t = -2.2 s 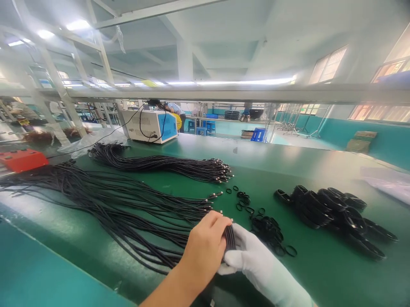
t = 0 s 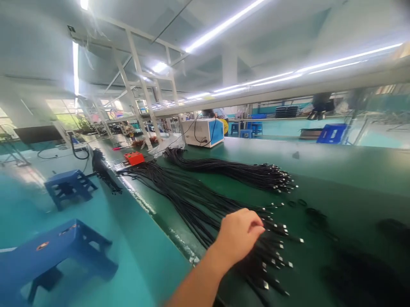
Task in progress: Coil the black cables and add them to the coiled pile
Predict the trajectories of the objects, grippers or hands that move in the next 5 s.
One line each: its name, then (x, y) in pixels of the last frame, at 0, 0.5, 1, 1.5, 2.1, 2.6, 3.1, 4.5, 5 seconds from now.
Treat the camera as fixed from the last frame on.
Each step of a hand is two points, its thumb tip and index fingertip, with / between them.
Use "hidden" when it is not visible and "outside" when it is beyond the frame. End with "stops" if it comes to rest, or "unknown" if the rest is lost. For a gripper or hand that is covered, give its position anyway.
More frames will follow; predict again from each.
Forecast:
black cable: hidden hidden (243, 202) (304, 271) (341, 269) (380, 270) (343, 286) (340, 290) (325, 295)
left hand: (260, 230)/(262, 229) (203, 235)/(202, 241) (223, 191)/(231, 186) (299, 263)/(303, 278) (303, 239)/(304, 248) (288, 269)/(293, 273) unknown

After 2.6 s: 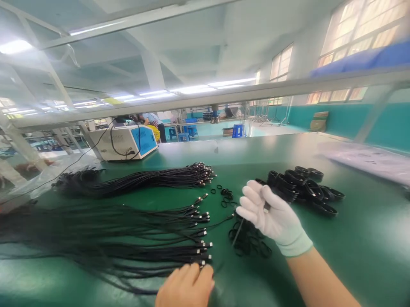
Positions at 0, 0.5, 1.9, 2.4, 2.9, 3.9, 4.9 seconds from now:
black cable: (240, 229) (220, 259) (223, 262) (215, 274) (223, 238) (212, 252) (201, 282)
right hand: (261, 187)/(263, 197) (225, 226)/(211, 236) (227, 246)/(202, 237) (209, 261)/(198, 259) (220, 219)/(210, 213) (210, 235)/(200, 227) unknown

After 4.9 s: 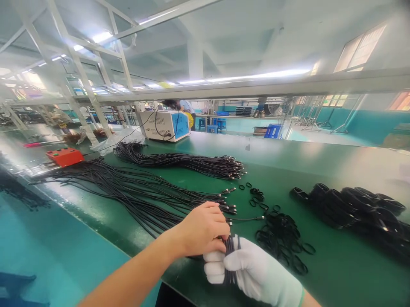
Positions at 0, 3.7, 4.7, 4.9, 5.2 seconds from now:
black cable: (231, 259) (227, 285) (236, 259) (231, 258) outside
left hand: (229, 246)/(224, 242) (218, 249)/(224, 255) unknown

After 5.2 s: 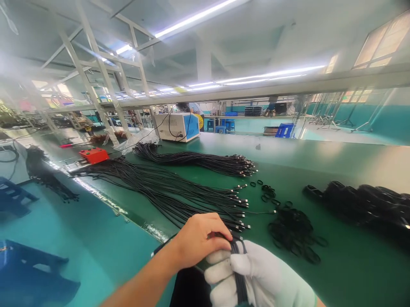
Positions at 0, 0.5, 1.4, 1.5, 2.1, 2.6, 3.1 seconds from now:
black cable: (239, 269) (248, 241) (237, 262) (235, 264) (239, 269) (242, 258) (248, 248)
left hand: (228, 244)/(233, 245) (215, 262)/(224, 265) (230, 253)/(227, 250) (229, 254)/(230, 251) (229, 246)/(225, 253) (238, 245)/(243, 247) (235, 241)/(243, 240)
right hand: (237, 266)/(231, 259) (246, 225)/(235, 215) (234, 270)/(221, 252) (230, 278)/(220, 258) (232, 260)/(221, 264) (248, 261)/(237, 280) (250, 269)/(243, 280)

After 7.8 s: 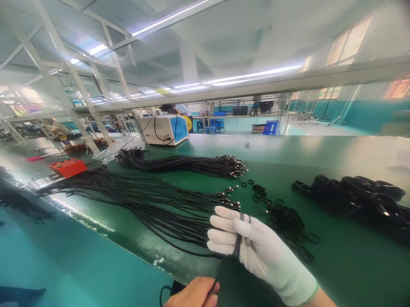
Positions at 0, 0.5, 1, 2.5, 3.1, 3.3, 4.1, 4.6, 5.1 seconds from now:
black cable: (239, 240) (231, 276) (236, 248) (231, 283) (235, 302) (236, 300) (234, 274) (245, 287) (245, 291)
right hand: (235, 223)/(228, 219) (232, 283)/(224, 275) (228, 238)/(218, 228) (227, 273)/(214, 267) (226, 278)/(216, 286) unknown

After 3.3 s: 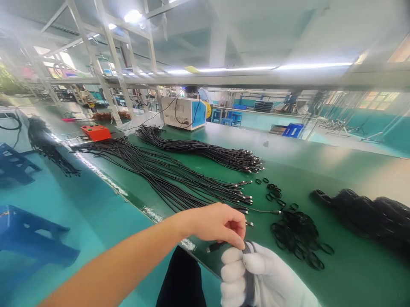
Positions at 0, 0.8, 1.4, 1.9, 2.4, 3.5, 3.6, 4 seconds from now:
black cable: (249, 275) (248, 253) (262, 266) (266, 269) (260, 250) (260, 239) (260, 238) (268, 231)
left hand: (245, 248)/(241, 242) (233, 250)/(239, 243) (251, 252)/(268, 240) (255, 250)/(276, 256) (248, 233)/(266, 242) (247, 223)/(249, 222) (246, 223)/(249, 223) (249, 225)/(255, 219)

